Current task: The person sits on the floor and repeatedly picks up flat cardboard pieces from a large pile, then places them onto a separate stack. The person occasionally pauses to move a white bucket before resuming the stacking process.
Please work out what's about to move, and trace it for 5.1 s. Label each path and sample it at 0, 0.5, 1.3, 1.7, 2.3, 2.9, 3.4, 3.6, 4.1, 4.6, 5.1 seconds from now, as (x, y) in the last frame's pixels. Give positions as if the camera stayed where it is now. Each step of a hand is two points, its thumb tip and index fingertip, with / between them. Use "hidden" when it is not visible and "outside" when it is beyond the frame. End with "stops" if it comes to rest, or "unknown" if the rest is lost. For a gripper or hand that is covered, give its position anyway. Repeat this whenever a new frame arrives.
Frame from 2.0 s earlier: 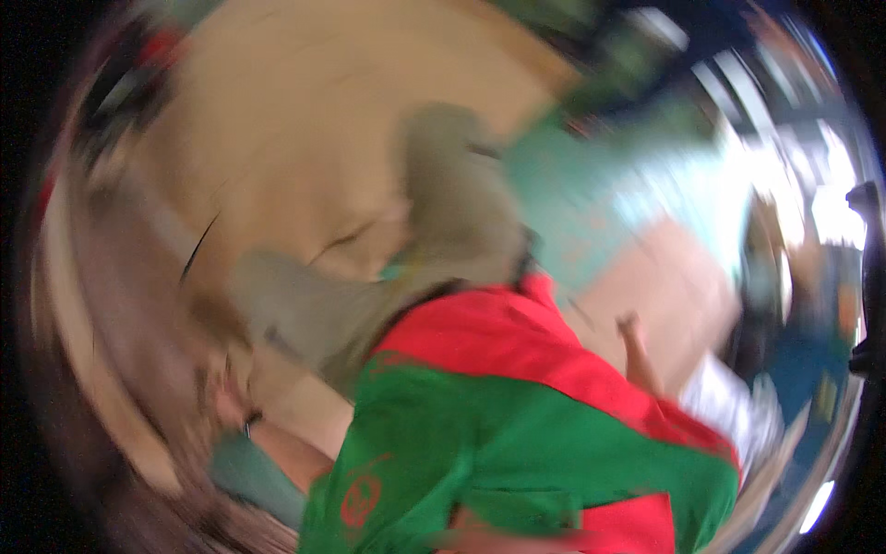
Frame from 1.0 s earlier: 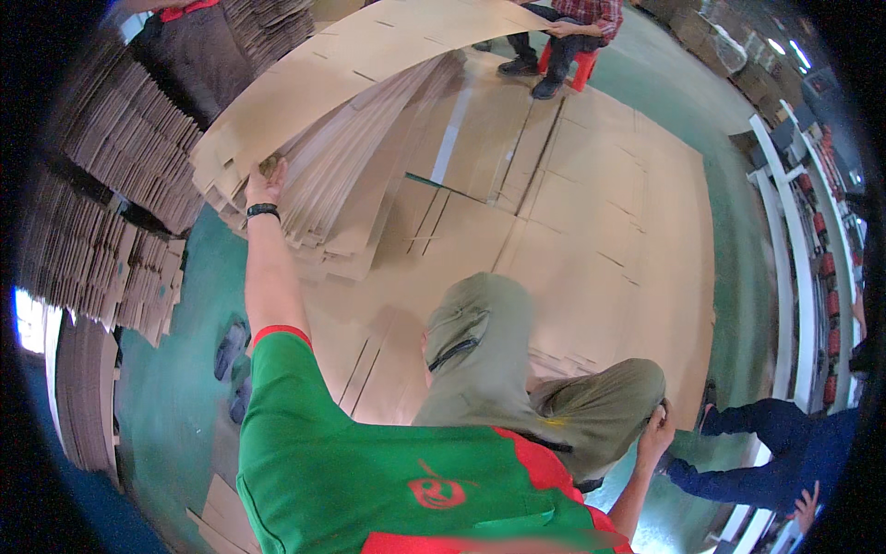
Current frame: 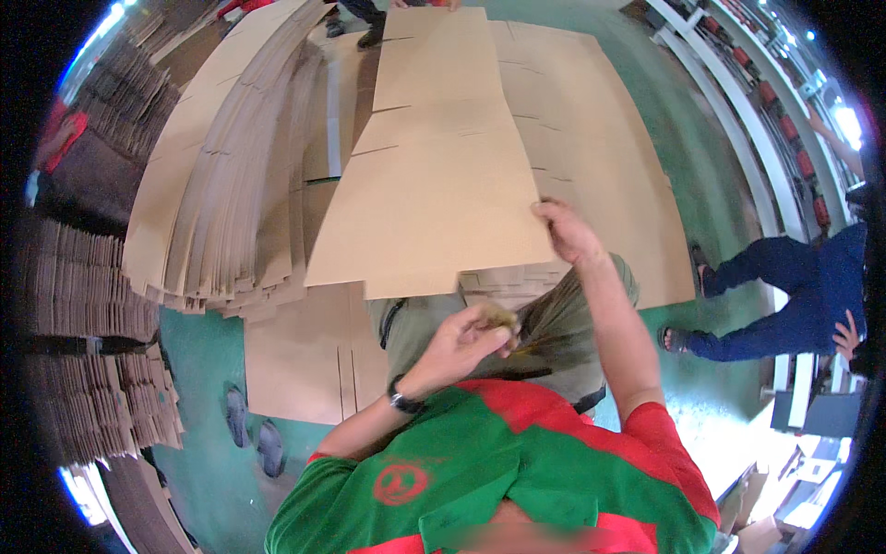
slotted flat cardboard sheet: (436, 152) (489, 164) stops
slotted flat cardboard sheet: (187, 138) (187, 138) (187, 138) (187, 138) (187, 138) (187, 138) (187, 138) (187, 138) (187, 138) (204, 106) (215, 127)
left hand: (500, 323)/(508, 313) (301, 292)/(303, 282) (176, 284)/(175, 295) (388, 241)/(381, 227) (416, 237)/(407, 226) (417, 237)/(409, 226) (245, 258)/(236, 255) (175, 273)/(156, 273) (198, 258)/(184, 259) (151, 251)/(142, 258) (158, 246)/(158, 248)
right hand: (531, 206)/(521, 201) (574, 215)/(576, 212) (555, 229)/(560, 219) (501, 268)/(496, 257) (482, 274)/(477, 271) (479, 270)/(474, 269) (482, 275)/(476, 270) (486, 276)/(480, 267) (514, 276)/(511, 264) (533, 277)/(532, 264) (498, 261)/(500, 248)

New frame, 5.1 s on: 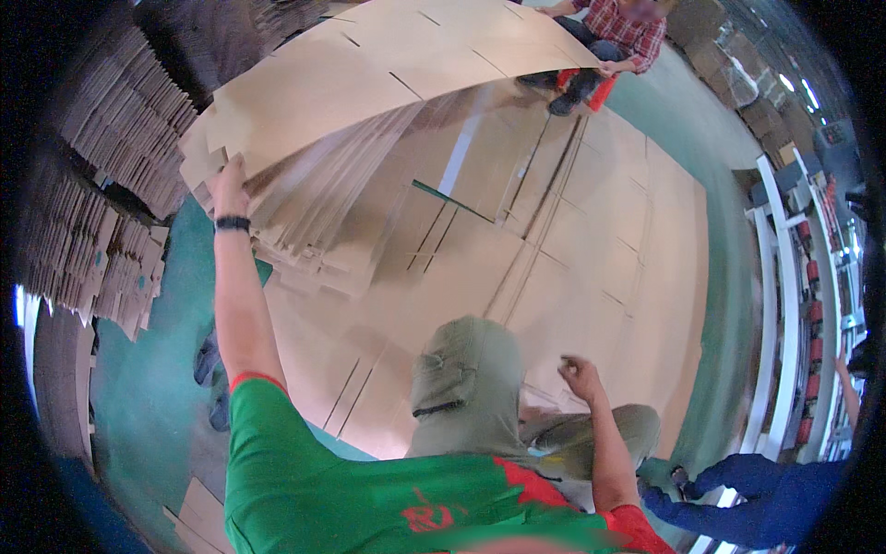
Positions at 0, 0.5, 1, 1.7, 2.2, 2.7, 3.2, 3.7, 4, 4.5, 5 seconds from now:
slotted flat cardboard sheet: (388, 76) (546, 232) (581, 277) (572, 276) (570, 277) (574, 286) (622, 310) (682, 496) (682, 523) outside outside
left hand: (241, 150)/(238, 151) (558, 358)/(562, 361) (555, 381)/(545, 377) (220, 182)/(216, 197) (216, 186)/(211, 198) (234, 200)/(215, 206) (460, 165)/(442, 143) (713, 339)/(708, 350) (701, 464)/(701, 465) (663, 475)/(660, 463) (683, 412)/(684, 403)
right hand: (559, 369)/(563, 357) (581, 367)/(558, 357) (599, 370)/(594, 373) (585, 375)/(583, 382) (586, 377)/(586, 380) (587, 376)/(585, 385) (709, 360)/(707, 362) unknown

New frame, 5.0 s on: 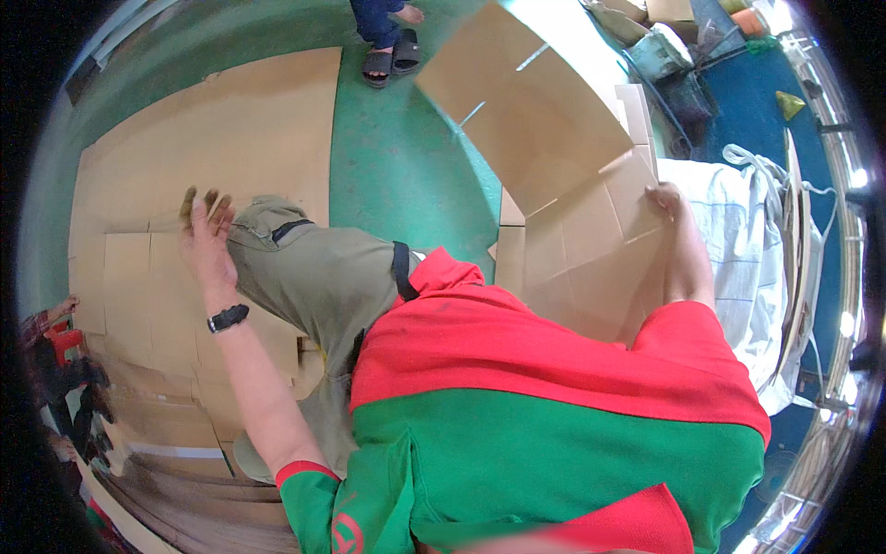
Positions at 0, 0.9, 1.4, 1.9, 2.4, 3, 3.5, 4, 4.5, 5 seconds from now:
slotted flat cardboard sheet: hidden (173, 298) (164, 296) (170, 295) (174, 213) (457, 176) (470, 163) stops
slotted flat cardboard sheet: (568, 187) (511, 95) (511, 95) (511, 95) (511, 95) (511, 95) hidden hidden hidden hidden
slotted flat cardboard sheet: (118, 515) (118, 515) (118, 515) (118, 515) (118, 515) (118, 515) (118, 515) (118, 515) outside outside
left hand: (198, 201)/(196, 189) (206, 389)/(195, 386) (218, 410)/(209, 411) (221, 407)/(212, 406) (212, 397)/(201, 394) (202, 363)/(195, 358) (215, 386)/(213, 383) outside outside outside
right hand: (642, 188)/(644, 189) (370, 160)/(365, 149) (263, 220)/(268, 204) (240, 216)/(249, 212) (229, 109)/(240, 103) (627, 231)/(630, 240) (631, 300)/(632, 308) (547, 175)/(555, 151) (233, 239)/(219, 225) (229, 237)/(222, 223)

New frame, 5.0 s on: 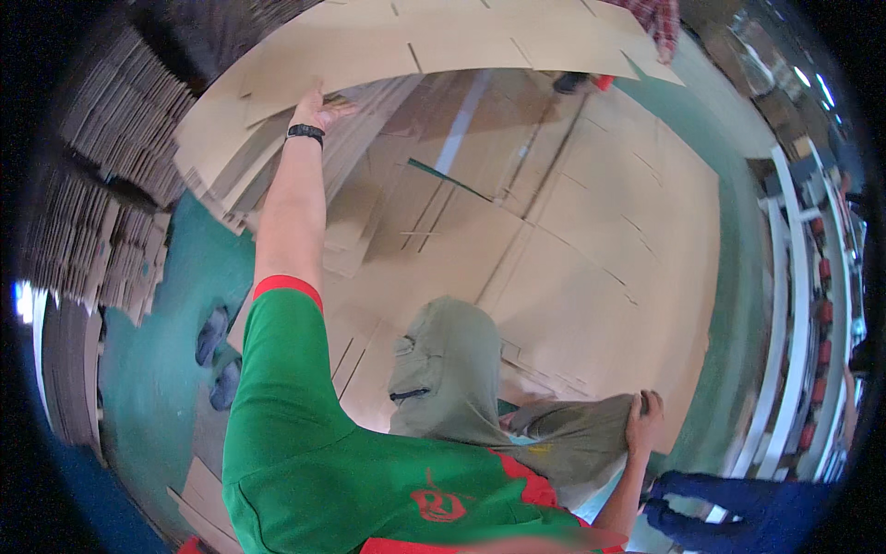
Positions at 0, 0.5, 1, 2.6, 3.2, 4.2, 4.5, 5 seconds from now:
slotted flat cardboard sheet: (415, 44) (518, 145) (580, 241) (685, 356) (701, 462) (708, 426) (709, 384) (693, 376)
left hand: (318, 83)/(327, 89) (554, 201)/(573, 200) (671, 358)/(666, 359) (607, 222)/(588, 243) (682, 352)/(688, 355) (685, 428)/(691, 418) (693, 360)/(699, 367) (695, 305)/(700, 307)
right hand: (639, 401)/(648, 395) (474, 326)/(490, 288) (599, 331)/(592, 330) (753, 453)/(751, 448) outside outside (670, 553)/(688, 553) (720, 550)/(718, 550)

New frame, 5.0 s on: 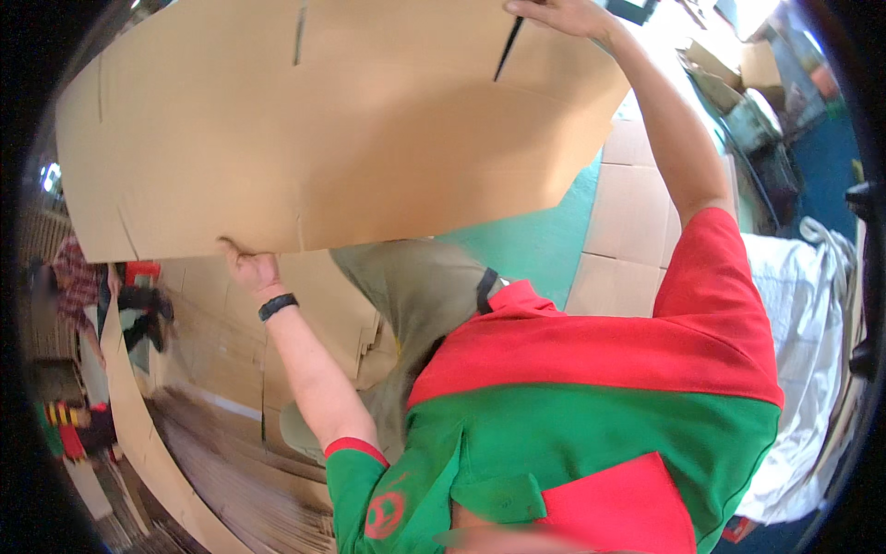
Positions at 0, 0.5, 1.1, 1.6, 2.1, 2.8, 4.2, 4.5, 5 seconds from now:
slotted flat cardboard sheet: (332, 132) (389, 121) (326, 158) (353, 181) (275, 211) (258, 271) stops
slotted flat cardboard sheet: (145, 443) (145, 443) (145, 443) (145, 443) (145, 443) (185, 512) (173, 474) (194, 402) (242, 200)
left hand: (219, 240)/(227, 217) (229, 207)/(241, 189) (224, 233)/(228, 215) (228, 235)/(239, 217) (163, 279)/(170, 294) outside (255, 456)/(250, 443) (289, 363)/(290, 343) (220, 397)/(231, 376)
right hand: (512, 6)/(517, 6) outside/(562, 1) (618, 92)/(613, 76) (652, 97)/(658, 81) (436, 109)/(436, 111) (342, 217)/(351, 210) (199, 405)/(209, 399) (173, 323)/(177, 315) (174, 95)/(170, 90)

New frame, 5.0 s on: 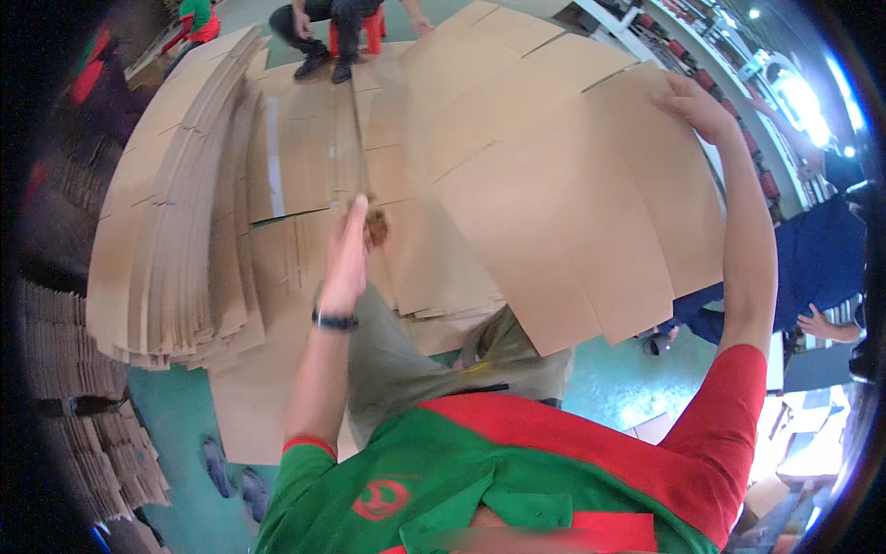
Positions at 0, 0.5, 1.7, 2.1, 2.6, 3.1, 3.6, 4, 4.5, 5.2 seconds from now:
slotted flat cardboard sheet: (554, 173) (661, 322) (606, 503) (598, 502) (595, 507) (663, 437) stops
slotted flat cardboard sheet: (141, 173) (141, 173) (141, 173) (141, 173) (141, 173) (141, 173) (167, 187) (236, 190) (445, 172) (448, 192)
left hand: (357, 201)/(378, 204) (512, 211)/(516, 212) (460, 158)/(455, 158) (403, 173)/(394, 176) (392, 179)/(386, 179) (395, 181)/(397, 181) (161, 301)/(159, 311) (221, 274)/(221, 266) (508, 287)/(513, 285) (146, 341)/(146, 356)
right hand: (652, 99)/(642, 81) (802, 367)/(804, 329) outside outside outside (558, 493)/(560, 500) (613, 325)/(622, 326) (398, 267)/(395, 248) (522, 214)/(516, 212) (484, 270)/(483, 272)

